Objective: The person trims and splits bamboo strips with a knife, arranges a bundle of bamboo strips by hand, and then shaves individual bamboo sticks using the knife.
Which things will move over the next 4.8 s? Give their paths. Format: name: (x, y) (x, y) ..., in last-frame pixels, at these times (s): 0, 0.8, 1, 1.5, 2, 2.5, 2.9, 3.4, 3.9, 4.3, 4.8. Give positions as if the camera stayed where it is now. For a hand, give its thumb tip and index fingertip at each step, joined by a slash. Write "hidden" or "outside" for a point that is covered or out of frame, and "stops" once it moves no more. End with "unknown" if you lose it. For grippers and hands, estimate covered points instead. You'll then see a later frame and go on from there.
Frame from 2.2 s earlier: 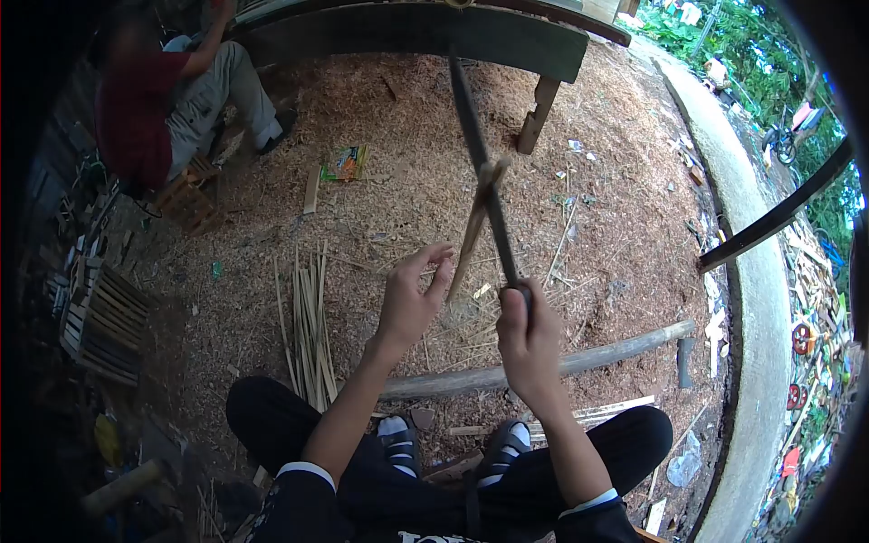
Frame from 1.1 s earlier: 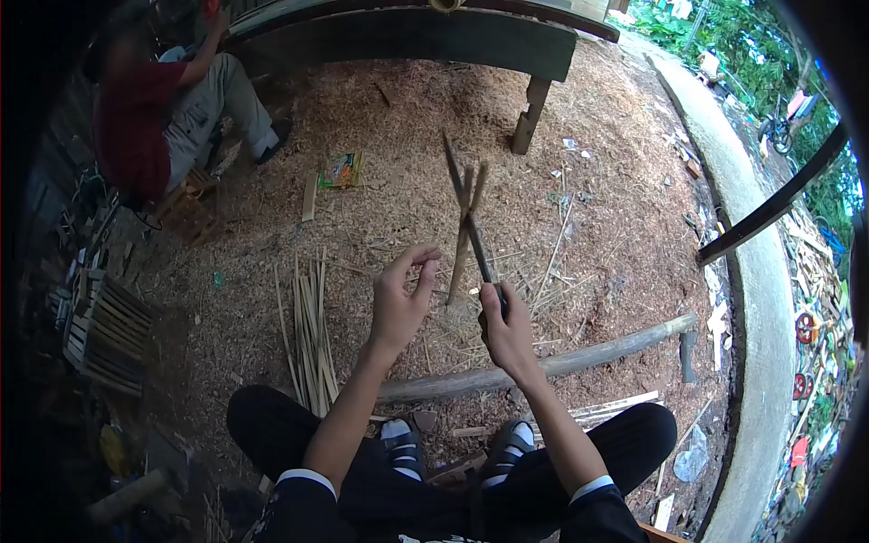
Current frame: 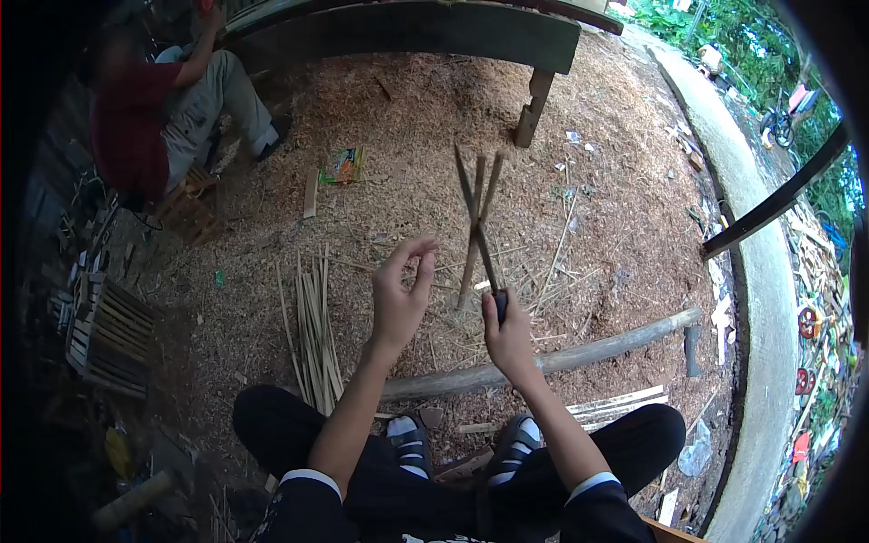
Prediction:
large knife with black handle: (483, 244) (457, 272) (472, 252) (462, 271) (471, 275) (471, 257) (460, 311) (468, 320) (480, 320) (481, 329) (491, 306)
bamboo strip: (472, 238) (446, 252) (461, 232) (452, 248) (468, 242) (478, 211) (406, 254) (431, 250) (456, 264) (455, 261) (431, 263)
bamboo strip: hidden hidden hidden hidden hidden hidden hidden (442, 240) (463, 260) (465, 256) (453, 276)
left hand: (434, 251)/(436, 236) (428, 253)/(425, 234) (425, 258)/(422, 235) (428, 254)/(423, 231) (435, 248)/(425, 223) (427, 248)/(418, 223) (386, 246)/(387, 228) (449, 248)/(439, 221) (468, 249)/(477, 252) (470, 237)/(477, 239) (444, 257)/(470, 247)
right hand: (485, 294)/(496, 300) (464, 316)/(479, 319) (474, 310)/(484, 305) (471, 317)/(484, 322) (479, 315)/(490, 322) (475, 313)/(482, 315) (465, 339)/(480, 341) (464, 354)/(474, 357) (491, 353)/(500, 351) (485, 361)/(496, 358) (492, 345)/(504, 343)

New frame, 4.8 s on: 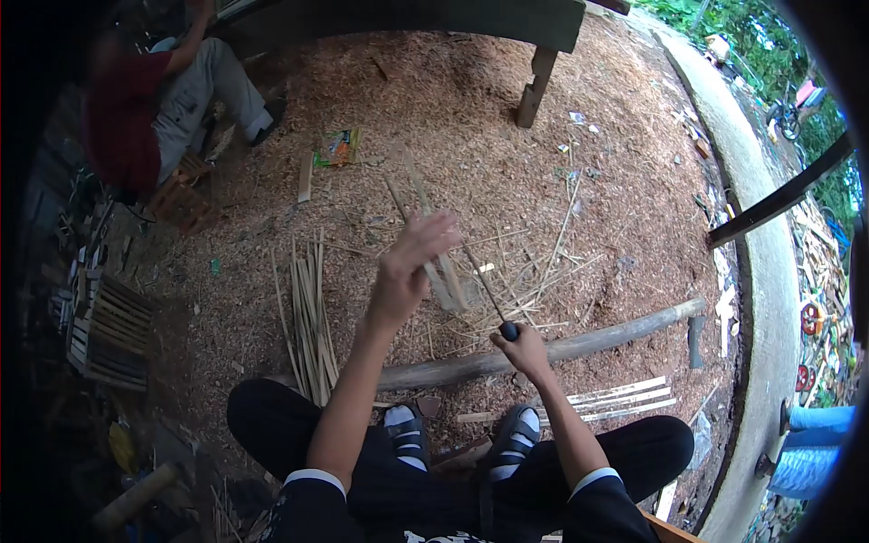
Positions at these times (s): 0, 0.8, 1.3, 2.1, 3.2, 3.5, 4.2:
large knife with black handle: (490, 293) (478, 276) (489, 237) (429, 278) (546, 243) (524, 246) (509, 268)
bamboo strip: (424, 251) (411, 270) (454, 194) (523, 233) (529, 206) (483, 215) (431, 260)
left hand: (438, 244)/(465, 234) (415, 290)/(422, 269) (440, 293)/(442, 265) (454, 318)/(454, 315) (490, 329)/(488, 324) (470, 297)/(462, 264) (434, 261)/(437, 251)
right hand: (491, 334)/(503, 332) (478, 320)/(487, 325) (488, 309)/(498, 294) (468, 334)/(486, 326) (505, 284)/(500, 281) (490, 299)/(491, 299) (486, 310)/(486, 303)

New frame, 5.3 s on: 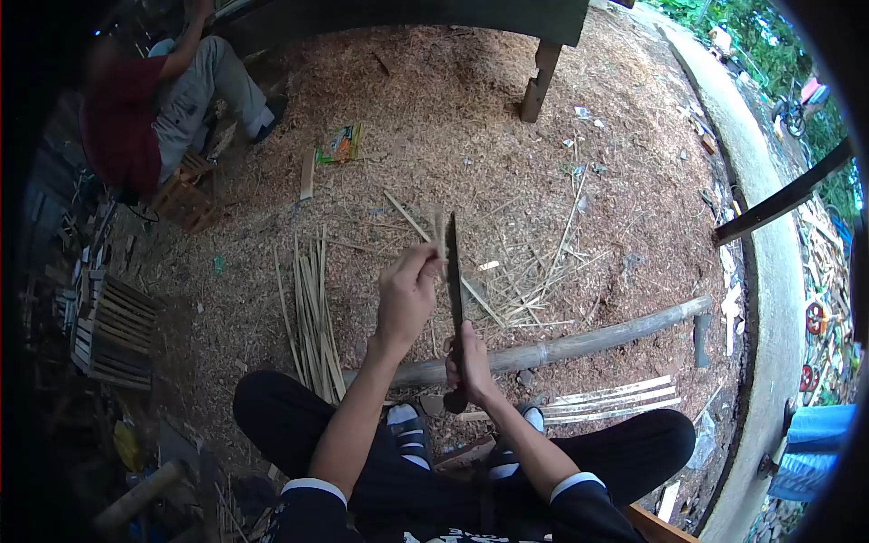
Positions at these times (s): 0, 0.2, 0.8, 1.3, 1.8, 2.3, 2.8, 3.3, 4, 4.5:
large knife with black handle: (456, 299) (490, 258) (459, 295) (469, 264) (459, 303) (465, 294) (474, 288) (476, 255) (462, 299) (450, 318)
bamboo strip: (443, 255) (440, 255) (405, 252) (401, 259) (406, 259) (432, 246) (440, 236) (423, 242) (388, 242) (379, 244)
left hand: (438, 255)/(440, 246) (436, 254)/(437, 243) (409, 248)/(407, 243) (406, 258)/(406, 252) (408, 259)/(407, 252) (432, 243)/(435, 235) (444, 245)/(444, 238) (425, 245)/(424, 233) (393, 243)/(393, 237) (387, 242)/(385, 235)
right hand: (470, 319)/(449, 350) (491, 306)/(463, 333) (473, 316)/(455, 351) (478, 311)/(452, 346) (465, 326)/(449, 350) (475, 314)/(463, 348) (480, 322)/(462, 352) (484, 310)/(456, 333) (468, 327)/(458, 349) (455, 335)/(441, 358)

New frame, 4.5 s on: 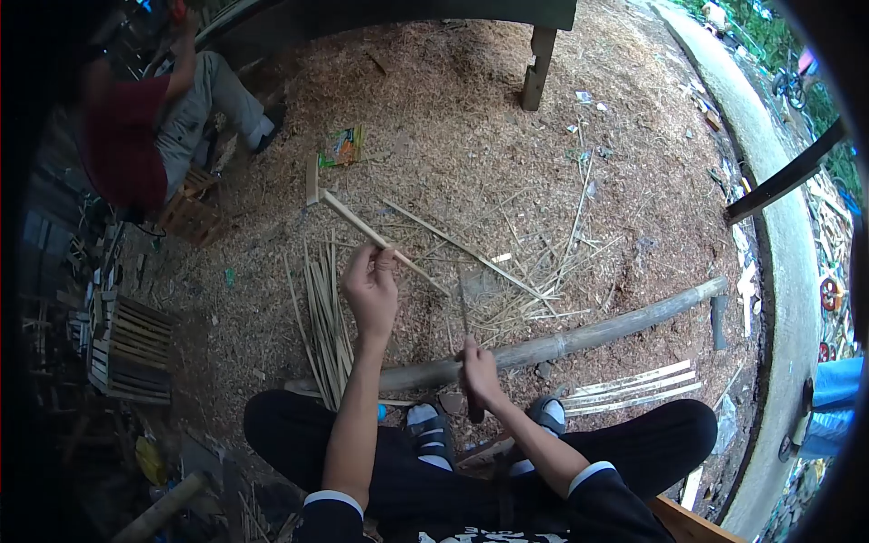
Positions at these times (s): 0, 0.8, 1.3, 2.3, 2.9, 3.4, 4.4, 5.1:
large knife with black handle: (464, 315) (499, 248) (523, 247) (544, 254) (539, 255) (546, 257) (518, 255) (443, 271)
bamboo strip: (386, 246) (377, 245) (412, 204) (479, 191) (506, 205) (387, 239) (456, 235) (504, 252)
left hand: (393, 242)/(391, 236) (361, 232)/(367, 222) (459, 275)/(467, 260) (482, 303)/(488, 282) (482, 300)/(492, 296) (391, 266)/(405, 256) (449, 282)/(462, 283) (471, 305)/(471, 307)
right hand: (470, 332)/(457, 356) (487, 315)/(490, 309) (486, 314)/(486, 321) (496, 313)/(495, 319) (488, 316)/(488, 325) (490, 322)/(491, 326) (495, 312)/(502, 316) (496, 324)/(502, 305)

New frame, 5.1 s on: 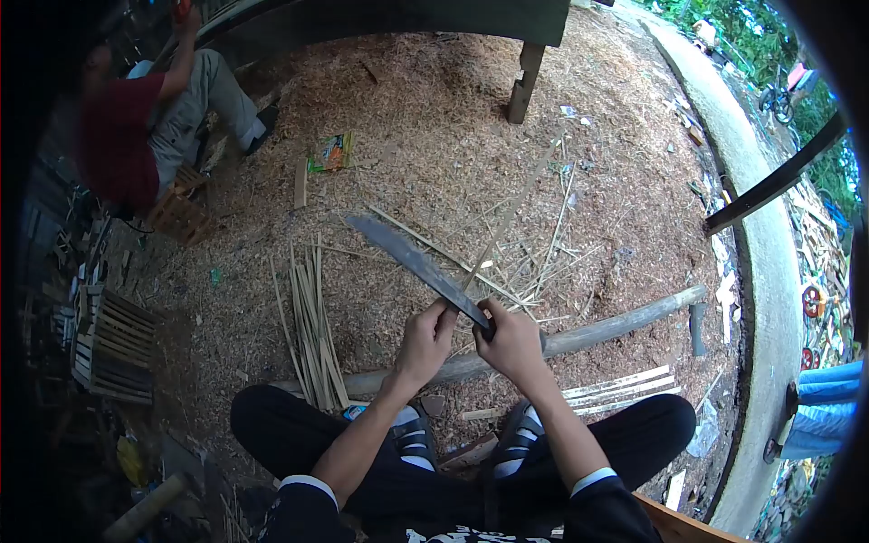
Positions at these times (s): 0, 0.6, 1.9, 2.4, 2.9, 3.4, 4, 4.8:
large knife with black handle: (428, 273) (452, 281) (545, 229) (557, 225) (463, 296) (461, 318) (565, 240) (450, 310)
bamboo strip: (486, 255) (489, 270) (482, 307) (486, 304) (521, 253) (523, 269) (474, 258) (524, 276)
left hand: (454, 305)/(454, 307) (459, 324)/(460, 329) (455, 341)/(451, 346) (451, 346)/(448, 350) (474, 318)/(473, 319) (468, 331)/(466, 331) (455, 325)/(456, 321) (478, 335)/(477, 337)
right hand: (478, 324)/(483, 306) (499, 323)/(506, 313) (554, 274)/(554, 275) (563, 272)/(564, 274) (504, 340)/(514, 336) (518, 329)/(524, 322) (565, 291)/(574, 305) (501, 349)/(511, 339)

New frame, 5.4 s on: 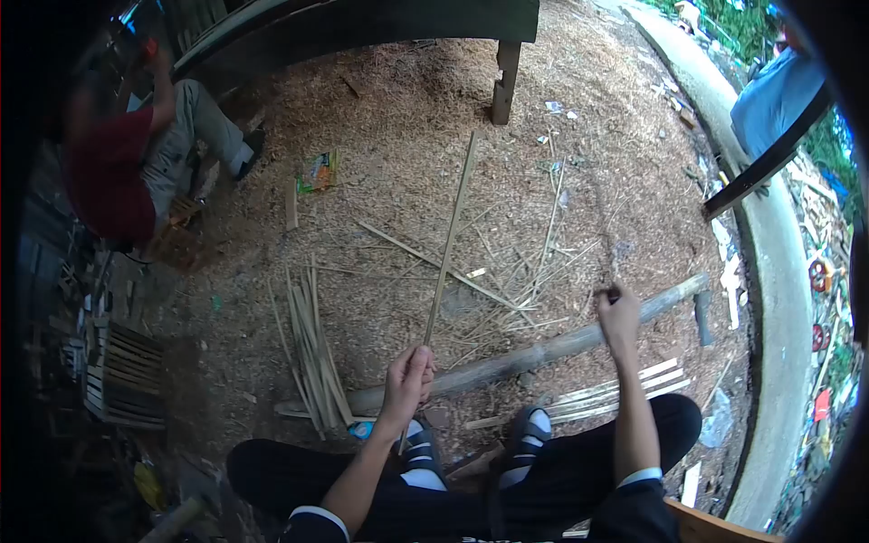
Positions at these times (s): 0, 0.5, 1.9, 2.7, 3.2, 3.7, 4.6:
large knife with black handle: (606, 238) (570, 252) (437, 304) (447, 326) (566, 231) (450, 326) (505, 269)
bamboo strip: (443, 278) (486, 277) (508, 282) (502, 293) (429, 277) (481, 286) (465, 303)
left hand: (424, 345)/(427, 366) (459, 346)/(466, 344) (466, 336)/(466, 340) (464, 344)/(464, 339) (418, 333)/(424, 346) (457, 342)/(458, 350) (449, 342)/(451, 349)
right hand: (600, 286)/(603, 287) (531, 311)/(525, 313) (490, 347)/(506, 345) (510, 336)/(515, 332) (580, 288)/(590, 298) (511, 348)/(520, 342) (547, 308)/(556, 307)

